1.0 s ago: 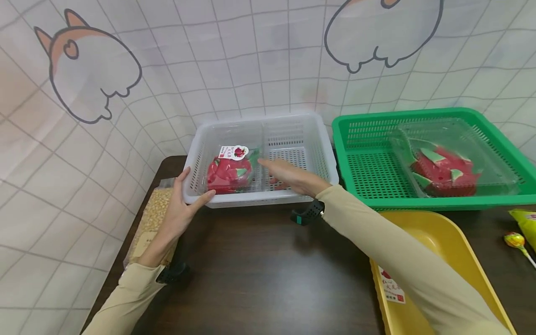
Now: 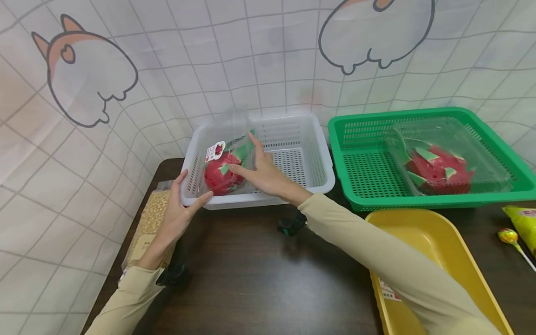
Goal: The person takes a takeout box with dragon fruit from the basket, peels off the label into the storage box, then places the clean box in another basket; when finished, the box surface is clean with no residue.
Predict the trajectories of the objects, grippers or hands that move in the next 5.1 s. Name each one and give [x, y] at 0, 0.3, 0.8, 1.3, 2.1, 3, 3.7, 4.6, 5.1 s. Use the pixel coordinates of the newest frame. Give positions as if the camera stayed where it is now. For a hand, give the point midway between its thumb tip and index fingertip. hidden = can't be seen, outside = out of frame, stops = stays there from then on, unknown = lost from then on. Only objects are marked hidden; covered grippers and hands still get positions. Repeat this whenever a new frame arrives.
clear plastic takeout box with dragon fruit: [226, 155] [226, 156] [225, 159] [232, 143] [282, 248] [294, 273] [285, 274] [279, 260] [283, 250]
white dragon fruit label sticker: [215, 151] [216, 151] [224, 143] [230, 123] [274, 222] [285, 262] [274, 264] [274, 248] [279, 236]
left hand: [201, 181] [201, 181] [201, 181] [201, 181] [195, 185] [239, 223] [232, 227] [230, 226] [234, 219]
right hand: [240, 151] [237, 153] [250, 147] [263, 131] [324, 189] [325, 220] [315, 209] [320, 223] [321, 215]

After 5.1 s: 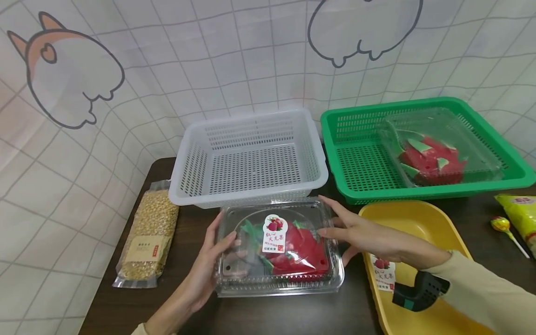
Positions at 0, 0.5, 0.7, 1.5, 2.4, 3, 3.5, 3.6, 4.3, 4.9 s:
left hand: [228, 218] [230, 215] [230, 216] [230, 215] [217, 219] [256, 230] stops
right hand: [316, 211] [315, 207] [316, 206] [315, 203] [316, 205] [321, 207] [298, 211] [288, 209] [270, 208] [269, 211]

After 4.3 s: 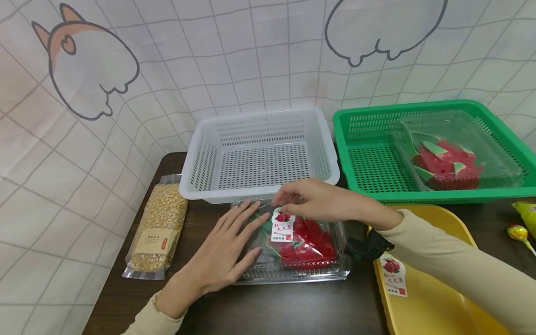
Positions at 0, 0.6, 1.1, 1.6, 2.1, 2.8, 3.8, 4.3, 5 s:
white dragon fruit label sticker: [282, 225] [282, 227] [282, 228] [280, 238] [340, 250] [432, 275] [427, 271] [428, 274] [429, 277]
right hand: [279, 207] [277, 209] [272, 208] [275, 233] [343, 248] [422, 262] [407, 252] [400, 255] [339, 229]

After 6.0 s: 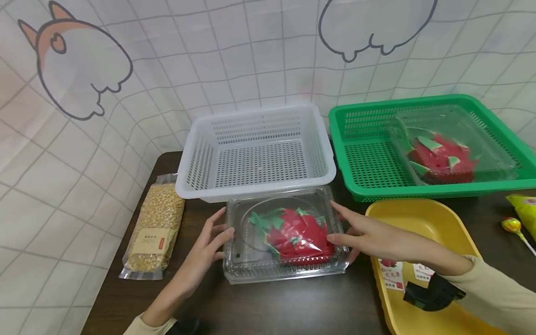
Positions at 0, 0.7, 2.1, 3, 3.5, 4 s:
clear plastic takeout box with dragon fruit: [286, 234] [287, 242] [293, 257] [313, 272] [347, 260] [417, 164]
left hand: [230, 214] [234, 213] [226, 213] [259, 222] [269, 199] [312, 204]
right hand: [328, 216] [330, 220] [344, 199] [320, 235] [362, 208] [458, 135]

